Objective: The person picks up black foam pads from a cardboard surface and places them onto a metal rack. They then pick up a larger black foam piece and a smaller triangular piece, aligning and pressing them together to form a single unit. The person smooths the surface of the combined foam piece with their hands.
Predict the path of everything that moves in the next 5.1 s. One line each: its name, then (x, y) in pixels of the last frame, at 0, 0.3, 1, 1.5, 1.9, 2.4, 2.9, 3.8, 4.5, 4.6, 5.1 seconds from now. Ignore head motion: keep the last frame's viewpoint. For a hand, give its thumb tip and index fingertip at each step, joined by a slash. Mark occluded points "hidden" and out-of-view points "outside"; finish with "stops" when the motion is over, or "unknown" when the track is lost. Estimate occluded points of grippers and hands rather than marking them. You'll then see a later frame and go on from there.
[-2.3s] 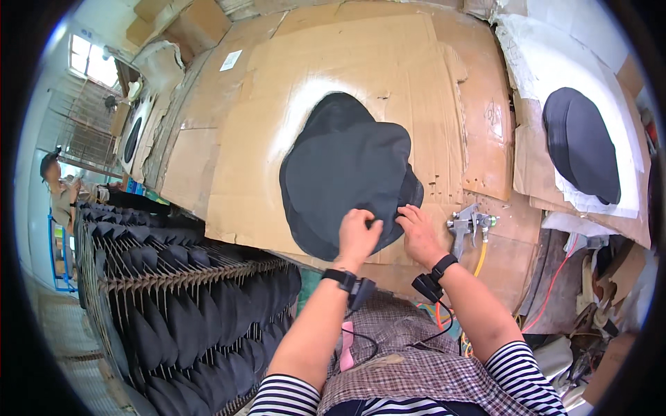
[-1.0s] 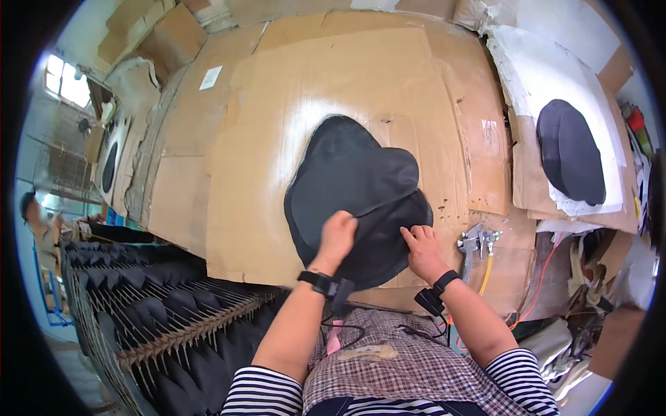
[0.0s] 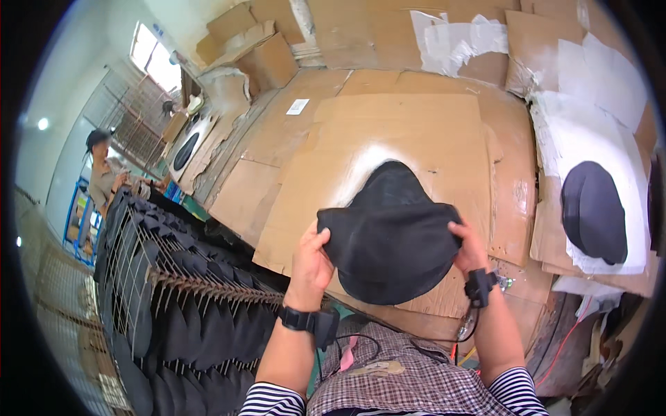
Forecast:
black rounded triangular foam pad: (389, 237) (381, 181) (408, 257) (412, 255) (420, 204) (411, 258) (421, 272) (425, 273) (411, 269) (393, 259) (399, 262)
black rounded triangular foam pad: hidden (395, 248) (395, 248) (395, 248) (395, 248) (395, 248) (395, 248) (395, 248) (373, 233) (359, 241) (357, 239)
left hand: (329, 227)/(337, 211) (300, 197)/(308, 180) (413, 278)/(404, 265) (405, 285)/(406, 268) (344, 195)/(316, 168) (324, 203)/(321, 185) (389, 305)/(392, 291) (385, 333)/(392, 316) (393, 298)/(384, 272) (381, 291)/(369, 267) (380, 285)/(369, 262)
right hand: (447, 223)/(442, 207) (457, 171)/(464, 140) (453, 288)/(454, 273) (447, 273)/(445, 273) (487, 210)/(483, 188) (491, 208)/(481, 199) (450, 295)/(453, 282) (445, 315)/(442, 305) (434, 293)/(434, 277) (424, 286)/(423, 266) (401, 266)/(399, 248)

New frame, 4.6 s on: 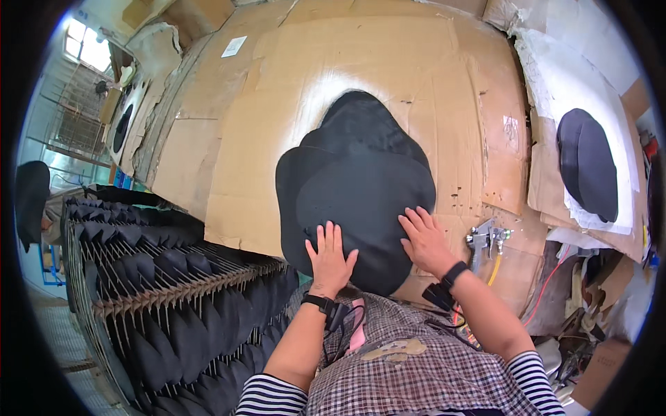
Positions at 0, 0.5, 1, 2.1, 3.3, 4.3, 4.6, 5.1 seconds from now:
left hand: (358, 252)/(339, 226) (356, 245)/(338, 220) (329, 243)/(306, 223) (369, 194)/(344, 173) (311, 200)/(287, 186) (307, 196)/(285, 188) (374, 197)/(354, 176) (373, 265)/(353, 243)
right hand: (408, 242)/(405, 219) (378, 221)/(372, 199) (382, 225)/(376, 200) (387, 228)/(379, 201) unknown

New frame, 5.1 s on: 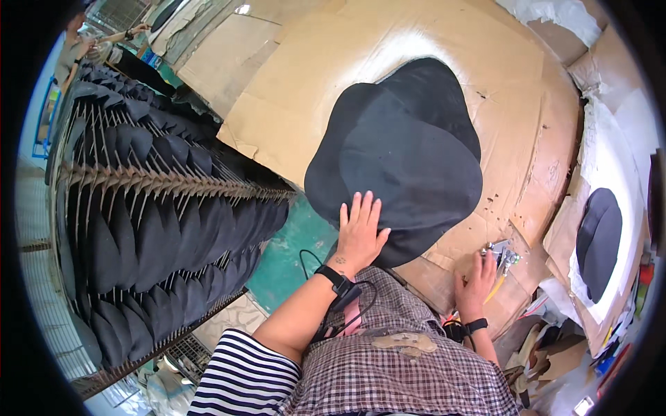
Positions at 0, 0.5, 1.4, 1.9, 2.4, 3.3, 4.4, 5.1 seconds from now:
metal spray gun: (501, 255) (499, 263) (485, 303) (500, 304) (504, 306) (524, 259) (502, 240) (502, 240)
left hand: (386, 231)/(378, 201) (394, 250)/(394, 220) (389, 251)/(394, 221) (389, 252)/(394, 220) (391, 252)/(393, 220) (395, 239)/(387, 208) (362, 202)/(353, 172) (353, 190)/(345, 162)
right hand: (462, 275)/(479, 253) (487, 278)/(510, 257) (479, 317)/(489, 272) (490, 323)/(502, 280) (495, 324)/(505, 282) (508, 272)/(532, 243) (419, 194)/(427, 168) (419, 197)/(428, 170)

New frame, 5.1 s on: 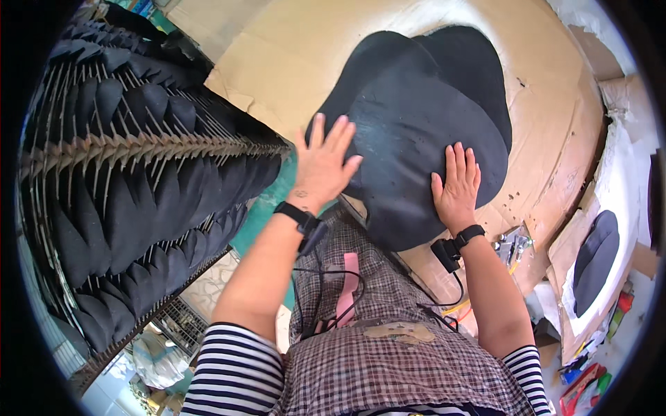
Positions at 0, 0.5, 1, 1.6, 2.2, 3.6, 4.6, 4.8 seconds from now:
left hand: (364, 158)/(358, 124) (363, 146)/(355, 113) (407, 131)/(387, 95) (376, 96)/(354, 64) (364, 96)/(348, 66) (414, 100)/(399, 68) (366, 128)/(344, 93) (354, 132)/(339, 98)

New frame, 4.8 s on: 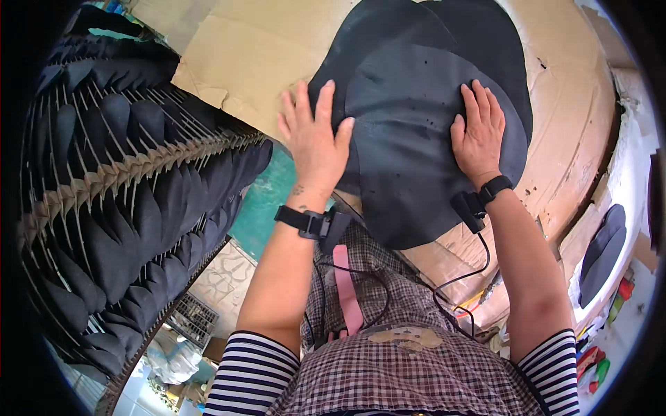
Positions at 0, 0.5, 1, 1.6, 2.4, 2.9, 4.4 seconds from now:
black rounded triangular foam pad: (432, 137) (432, 139) (430, 139) (437, 142) (435, 169) (443, 192) (454, 113)
black rounded triangular foam pad: (369, 92) (369, 89) (371, 86) (377, 78) (406, 96) (427, 91) hidden
left hand: (350, 120)/(329, 82) (341, 119)/(316, 75) (344, 119)/(320, 80) (338, 145)/(330, 108) (374, 129)/(360, 89) (394, 157)/(400, 118) (435, 160)/(447, 129)

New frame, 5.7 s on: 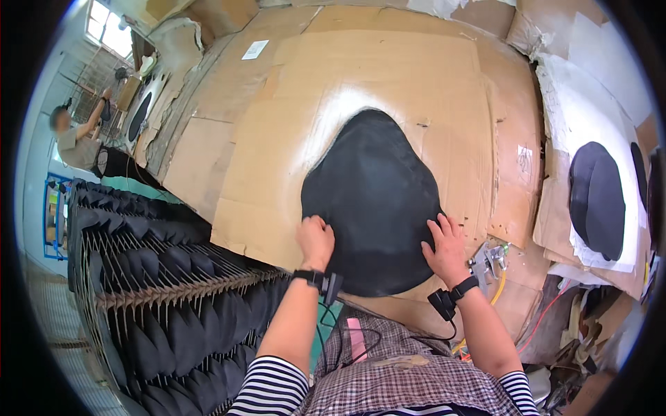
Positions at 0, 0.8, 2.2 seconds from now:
metal spray gun: (487, 259) (487, 259) (520, 366)
left hand: (328, 228)/(321, 228) (324, 193)/(309, 185) (424, 233)/(418, 218)
right hand: (429, 244)/(435, 220) (419, 203)/(426, 187) (496, 374)/(515, 343)

